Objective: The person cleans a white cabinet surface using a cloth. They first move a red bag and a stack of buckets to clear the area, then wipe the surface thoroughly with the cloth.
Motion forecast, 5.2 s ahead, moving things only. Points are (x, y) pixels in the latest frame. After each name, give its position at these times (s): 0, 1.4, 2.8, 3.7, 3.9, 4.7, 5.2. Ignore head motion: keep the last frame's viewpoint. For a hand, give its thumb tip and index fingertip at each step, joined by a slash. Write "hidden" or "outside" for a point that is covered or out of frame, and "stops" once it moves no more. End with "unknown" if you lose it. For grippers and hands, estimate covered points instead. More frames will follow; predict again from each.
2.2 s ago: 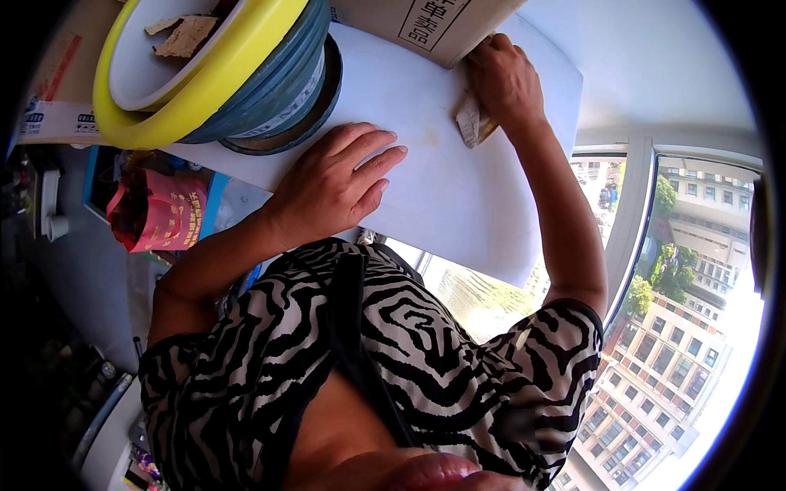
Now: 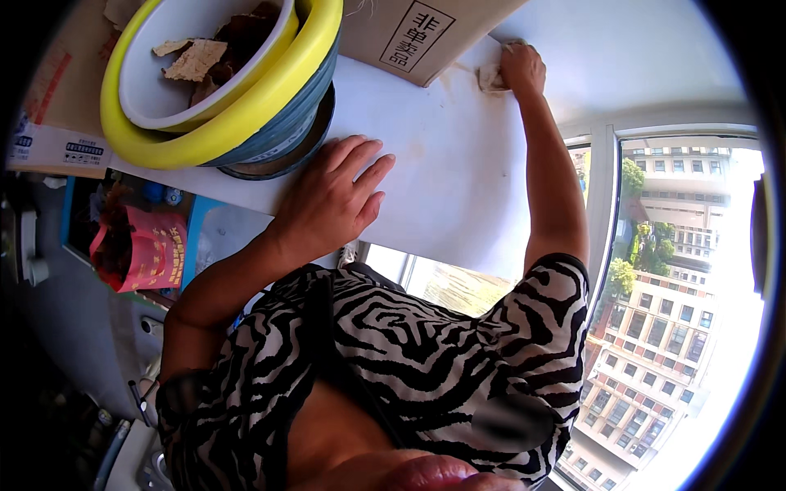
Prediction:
beige cleaning cloth: (496, 74) (521, 92) (431, 122) (496, 157) (443, 172) (467, 123) (451, 157)
left hand: (372, 197)/(388, 160) (361, 198)/(378, 163) (364, 189)/(384, 155) (373, 245)/(403, 234) (401, 277)/(415, 283) (383, 214)/(413, 226) (375, 207)/(403, 222)
right hand: (510, 50)/(511, 54) (532, 67)/(532, 69) (442, 91)/(435, 85) (503, 140)/(499, 119) (449, 153)/(444, 131) (468, 84)/(467, 66) (445, 114)/(436, 94)

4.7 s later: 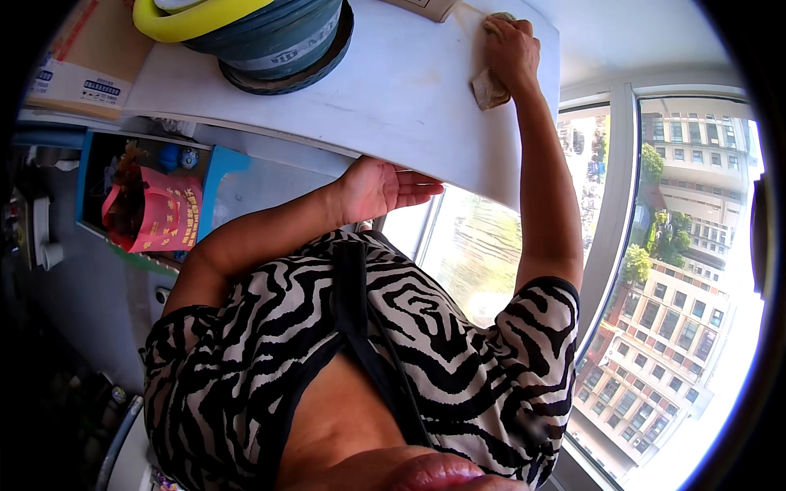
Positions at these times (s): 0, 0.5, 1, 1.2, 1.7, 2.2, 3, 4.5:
beige cleaning cloth: (491, 74) (475, 97) (490, 88) (475, 109) (473, 112) (482, 95) (382, 152) (486, 71)
left hand: (407, 147)/(437, 164) (398, 142)/(426, 161) (402, 149)/(426, 168) (402, 150)/(425, 170) (405, 149)/(431, 172) (395, 140)/(431, 168) (326, 128)/(363, 143) (364, 73)/(403, 86)
right hand: (492, 36)/(490, 21) (470, 56)/(461, 37) (476, 48)/(468, 37) (468, 73)/(458, 61) (486, 88)/(468, 64) (492, 80)/(480, 52) (426, 167)/(397, 145) (559, 73)/(570, 50)

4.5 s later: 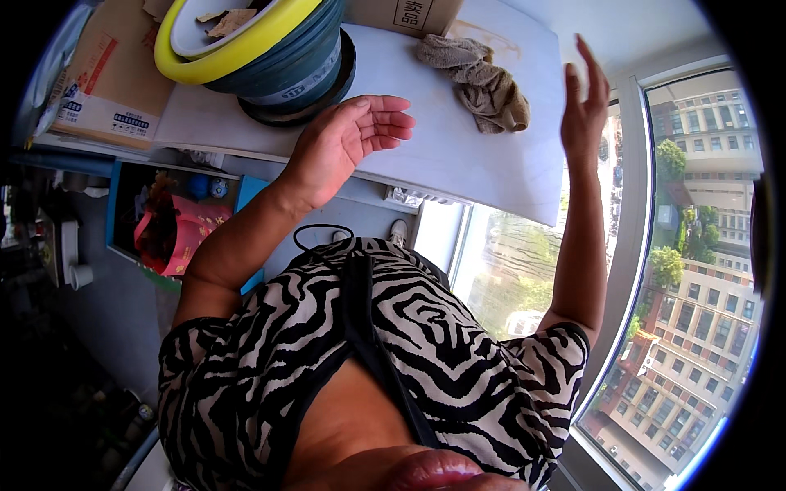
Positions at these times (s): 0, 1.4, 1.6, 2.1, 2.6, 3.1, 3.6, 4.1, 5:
beige cleaning cloth: (481, 83) (527, 43) (523, 58) (542, 45) (567, 45) hidden outside hidden hidden
left hand: (367, 100)/(407, 108) (376, 115)/(385, 131) (374, 119)/(384, 134) (387, 119)/(395, 128) (382, 120)/(391, 130) (372, 119)/(382, 126) (374, 117)/(381, 121) (375, 119)/(383, 123) (374, 125)/(383, 126)
right hand: (557, 75)/(565, 49) (523, 24)/(517, 26) (525, 34)/(520, 32) (541, 22)/(540, 27) (576, 23)/(558, 13) unknown

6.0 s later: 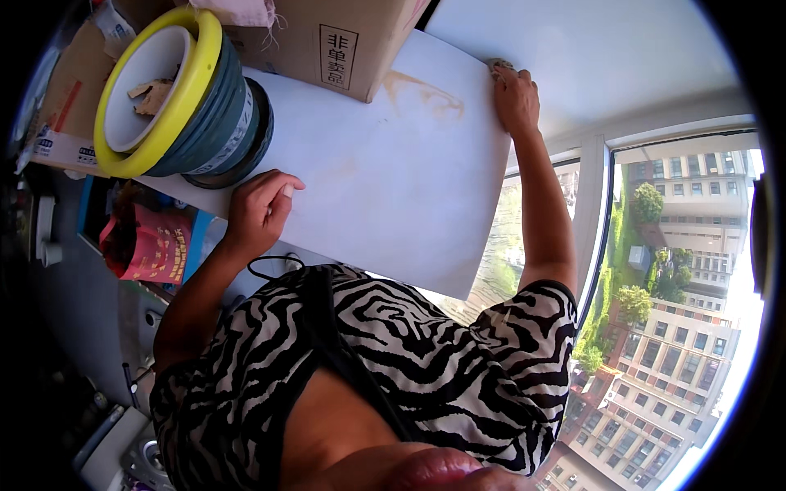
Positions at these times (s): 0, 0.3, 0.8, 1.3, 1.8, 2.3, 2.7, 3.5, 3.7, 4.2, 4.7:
beige cleaning cloth: (502, 79) (495, 82) (391, 177) (439, 130) (453, 175) (451, 176) (449, 176) (471, 98) (459, 93) (430, 126) (446, 141)
left hand: (289, 187)/(296, 188) (298, 181)/(308, 183) (304, 187)/(313, 188) (303, 185)/(313, 183) (385, 123)/(369, 124) (382, 111)/(362, 110) (378, 111)/(359, 110) (368, 155)/(381, 132) (364, 143)/(375, 121) (350, 138)/(358, 110) (353, 135)/(358, 108)
right hand: (502, 79)/(498, 70) (487, 74)/(485, 66) (353, 191)/(335, 172) (419, 126)/(410, 111) (453, 191)/(446, 171) (449, 196)/(441, 172) (444, 198)/(440, 174) (441, 54)/(448, 48) (399, 62)/(405, 64) (404, 135)/(398, 118) (428, 138)/(428, 126)

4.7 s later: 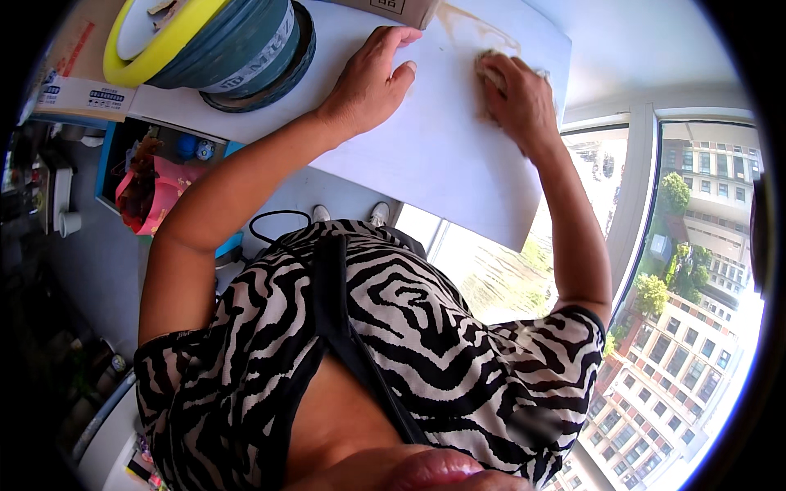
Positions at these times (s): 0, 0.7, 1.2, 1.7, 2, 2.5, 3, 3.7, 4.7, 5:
beige cleaning cloth: (506, 83) (532, 102) (519, 97) (507, 88) (544, 62) (466, 117) (477, 105) (479, 64) (484, 63) (469, 63)
left hand: (408, 64)/(414, 37) (419, 72)/(428, 43) (420, 75)/(432, 49) (418, 74)/(429, 46) (432, 81)/(444, 56) (415, 58)/(434, 35) (469, 107)/(500, 94) (485, 67)/(507, 38) (513, 55)/(517, 42) (471, 66)/(485, 49)
right hand: (487, 78)/(487, 66) (518, 70)/(523, 62) (514, 76)/(518, 68) (503, 69)/(506, 65) (529, 11)/(533, 9) (441, 131)/(437, 97) (546, 152)/(560, 127) (535, 156)/(537, 131) (539, 158)/(553, 131) (542, 158)/(555, 135)

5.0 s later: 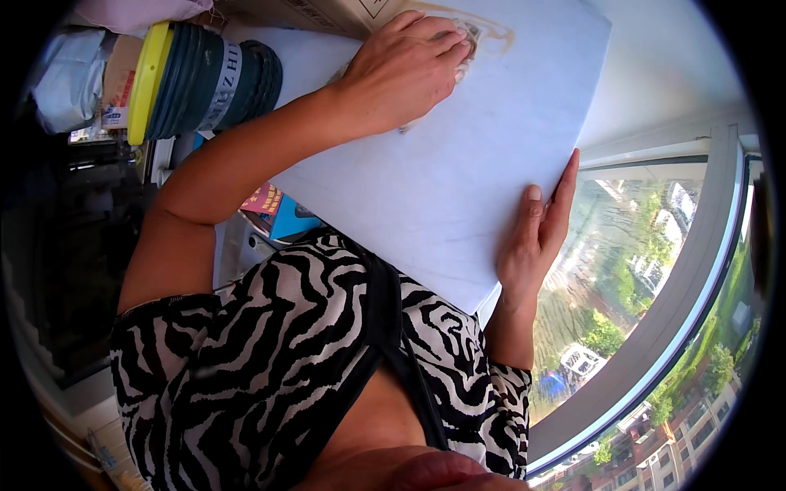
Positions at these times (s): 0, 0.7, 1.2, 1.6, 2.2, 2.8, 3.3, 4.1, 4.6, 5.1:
beige cleaning cloth: (445, 64) (437, 51) (466, 38) (497, 72) (426, 131) (434, 117) (441, 131) (481, 32) (422, 79) (324, 175)
left hand: (446, 68)/(464, 44) (489, 21)/(498, 6) (547, 3)/outside (563, 124)/(590, 109) (483, 171)/(517, 155) (481, 163)/(523, 153) (485, 154)/(523, 146) outside (440, 30)/(438, 21) (345, 84)/(349, 91)
right hand: (540, 185)/(575, 152) (556, 179)/(572, 146) (576, 196)/(575, 154) (606, 222)/(603, 173) (609, 222)/(604, 168) (598, 215)/(600, 170) (596, 214)/(598, 168) (582, 198)/(590, 166) (573, 188)/(594, 160) (467, 230)/(601, 152)

